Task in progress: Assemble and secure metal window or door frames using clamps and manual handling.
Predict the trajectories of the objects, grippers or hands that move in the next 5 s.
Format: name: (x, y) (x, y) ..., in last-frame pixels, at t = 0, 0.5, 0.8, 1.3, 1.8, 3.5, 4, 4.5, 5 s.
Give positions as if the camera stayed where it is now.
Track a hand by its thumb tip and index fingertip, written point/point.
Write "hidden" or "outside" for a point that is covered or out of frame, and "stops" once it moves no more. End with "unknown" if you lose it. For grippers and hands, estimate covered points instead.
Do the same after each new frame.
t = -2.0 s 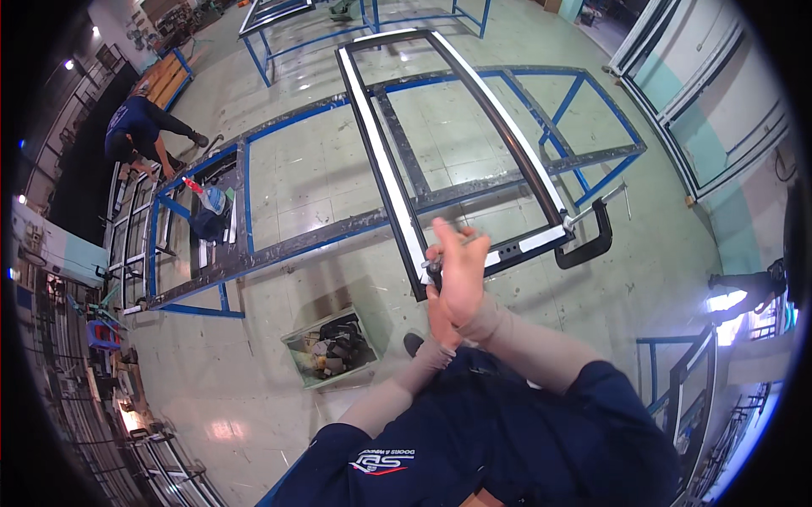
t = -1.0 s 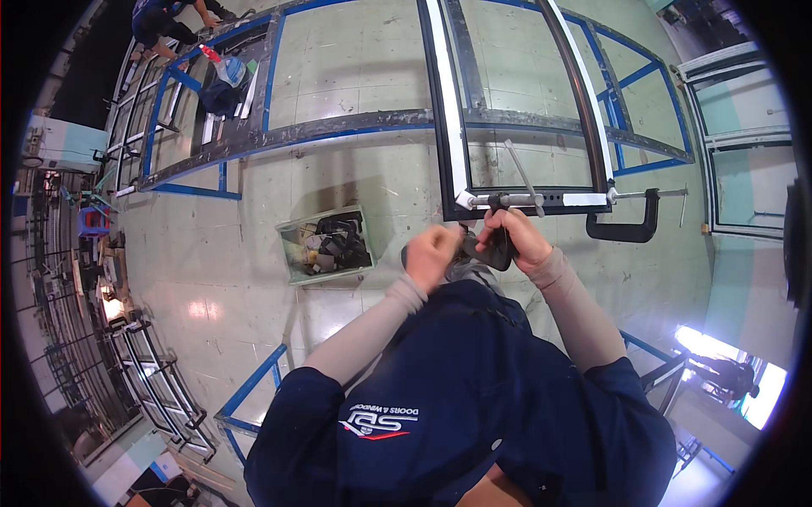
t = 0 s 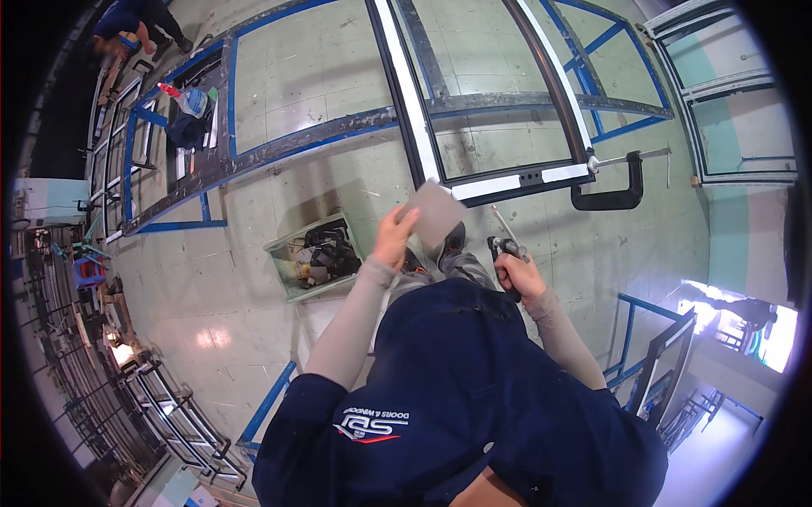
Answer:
black C-clamp: (506, 257) (507, 257) (509, 242) (521, 231) (504, 241) hidden hidden hidden hidden
gray square plate: (433, 213) (443, 196) (435, 196) (428, 201) (372, 284) hidden hidden hidden hidden
left hand: (414, 213)/(416, 207) (430, 192)/(418, 195) (431, 193)/(413, 198) (424, 201)/(409, 207) (365, 289)/(365, 284) (411, 332)/(421, 334) (440, 194)/(415, 187) (428, 200)/(419, 202) (419, 210)/(414, 216)
right hand: (499, 261)/(500, 267) (503, 260)/(503, 270) (504, 253)/(508, 261) (515, 241)/(517, 246) (503, 252)/(507, 257) (385, 319)/(386, 316) (492, 285)/(495, 281) (523, 256)/(523, 253) (559, 233)/(558, 231)

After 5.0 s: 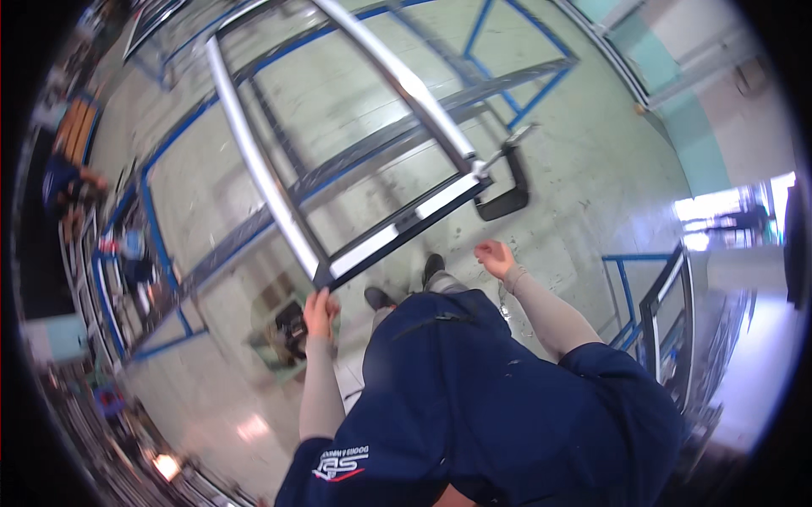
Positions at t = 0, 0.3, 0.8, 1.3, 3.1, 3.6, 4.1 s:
black C-clamp: (509, 186) (509, 186) (497, 180) (485, 174) (502, 191) (508, 197) (530, 208)
gray square plate: hidden hidden hidden hidden hidden (455, 234) (507, 211)
left hand: (322, 294)/(322, 299) (415, 257)/(409, 245) (502, 196)/(498, 176) (497, 189)/(491, 183) (461, 210)/(461, 208) (456, 227)/(454, 226) (500, 216)/(495, 217)
right hand: (470, 251)/(472, 248) (514, 145)/(499, 141) (495, 157)/(490, 139) (509, 121)/(492, 116) (494, 172)/(501, 181) (508, 182)/(518, 192) (521, 210)/(528, 210)

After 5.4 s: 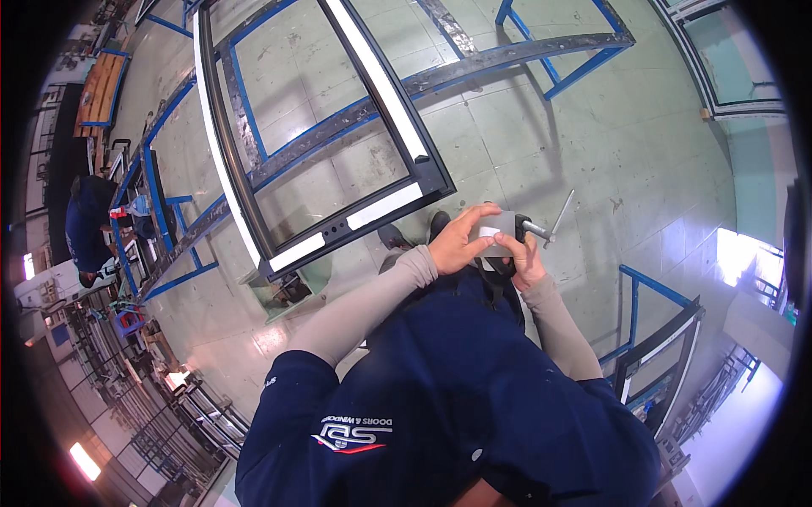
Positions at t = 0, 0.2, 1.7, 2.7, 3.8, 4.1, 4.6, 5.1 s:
black C-clamp: (520, 237) (524, 242) (530, 246) (527, 243) (458, 247) (353, 292) (258, 300) (293, 280)
gray square plate: (495, 231) (491, 237) (500, 237) (495, 234) (438, 266) (353, 314) (264, 317) hidden
small white pad: (488, 233) (495, 243) (502, 243) (500, 242) (428, 283) (343, 327) (254, 321) hidden
left hand: (490, 239)/(495, 211) (439, 194)/(412, 169) (429, 180)/(407, 172) (432, 184)/(415, 169) (373, 286)/(375, 291) (354, 353)/(358, 350) (354, 390)/(363, 387) (334, 391)/(344, 395)
right hand: (501, 238)/(501, 230) (505, 244)/(506, 236) (510, 244)/(509, 240) (506, 243)/(505, 240) (446, 266)/(448, 256) (351, 309)/(353, 298) (256, 311)/(263, 305) (295, 285)/(300, 279)

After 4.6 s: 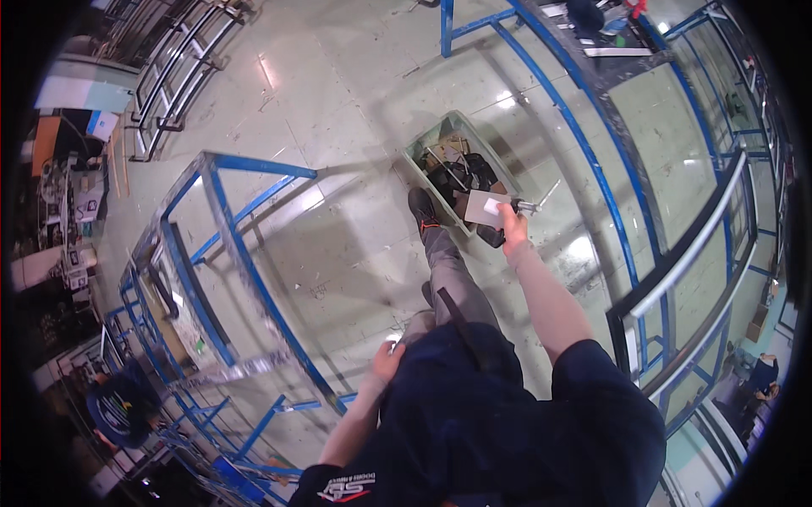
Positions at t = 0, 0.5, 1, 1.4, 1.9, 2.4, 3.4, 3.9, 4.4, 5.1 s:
black C-clamp: (518, 209) (464, 183) hidden hidden hidden hidden hidden hidden hidden hidden
green plastic crate of tools: (462, 171) (462, 171) (462, 171) (462, 171) (462, 171) (443, 143) (285, 3) stops
left hand: (405, 345)/(395, 340) (400, 327)/(373, 319) (346, 225)/(342, 221) (314, 154)/(314, 165) (323, 172)/(313, 166) (307, 152)/(299, 150) (313, 143)/(307, 148) (304, 36)/(306, 43) outside outside/(274, 1)
right hand: (502, 205)/(501, 207) (462, 189)/(469, 195) (420, 155)/(431, 156) (395, 111)/(409, 116) (403, 129)/(413, 125) (439, 150)/(440, 152) (280, 68)/(280, 59) (446, 51)/(449, 53) outside outside

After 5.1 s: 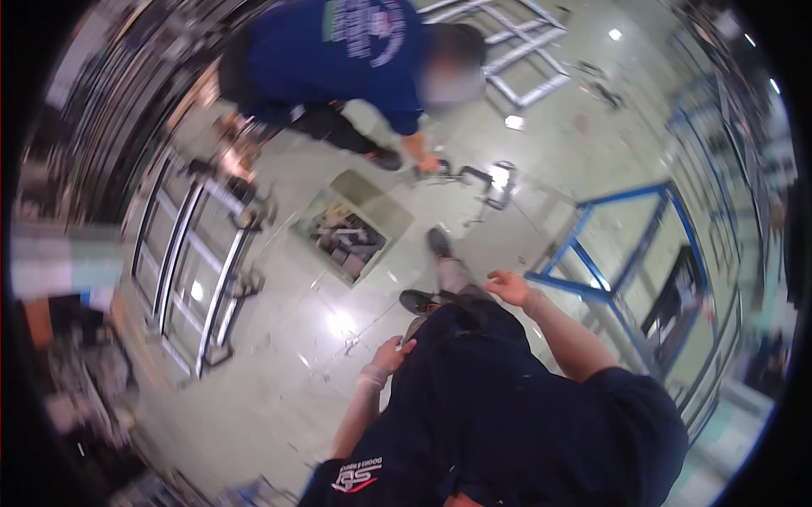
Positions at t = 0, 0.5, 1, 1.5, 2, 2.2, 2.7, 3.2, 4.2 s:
left hand: (411, 339)/(403, 334) (441, 295)/(437, 289) (445, 301)/(442, 294) (401, 313)/(400, 316) (343, 295)/(343, 294) (356, 326)/(354, 324) (342, 283)/(339, 283) (378, 260)/(376, 259) (401, 290)/(397, 296)
right hand: (486, 287)/(491, 280) (518, 240)/(515, 238) (524, 229)/(512, 223) (513, 237)/(515, 241) (542, 237)/(544, 239) (543, 221)/(543, 224) (524, 225)/(526, 228) (540, 227)/(539, 231) (497, 214)/(500, 213)

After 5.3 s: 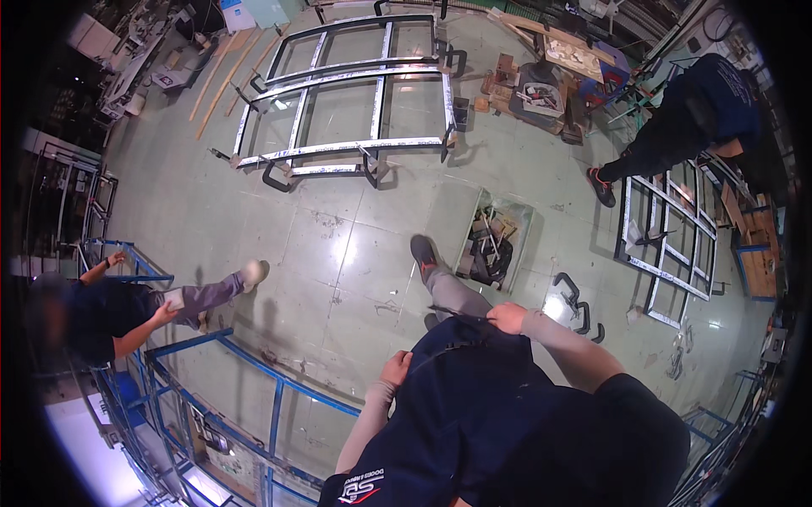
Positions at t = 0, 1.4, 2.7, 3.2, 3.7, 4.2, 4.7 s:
left hand: (410, 352)/(409, 353) outside (425, 134)/(402, 148) (495, 133)/(483, 143) (566, 143)/(562, 152) (475, 147)/(458, 153) (450, 143)/(441, 142)
right hand: (488, 323)/(488, 323) (440, 230)/(446, 235) (500, 142)/(508, 154) (544, 102)/(546, 105) (547, 90)/(547, 92) (454, 116)/(452, 124) (445, 117)/(450, 123)

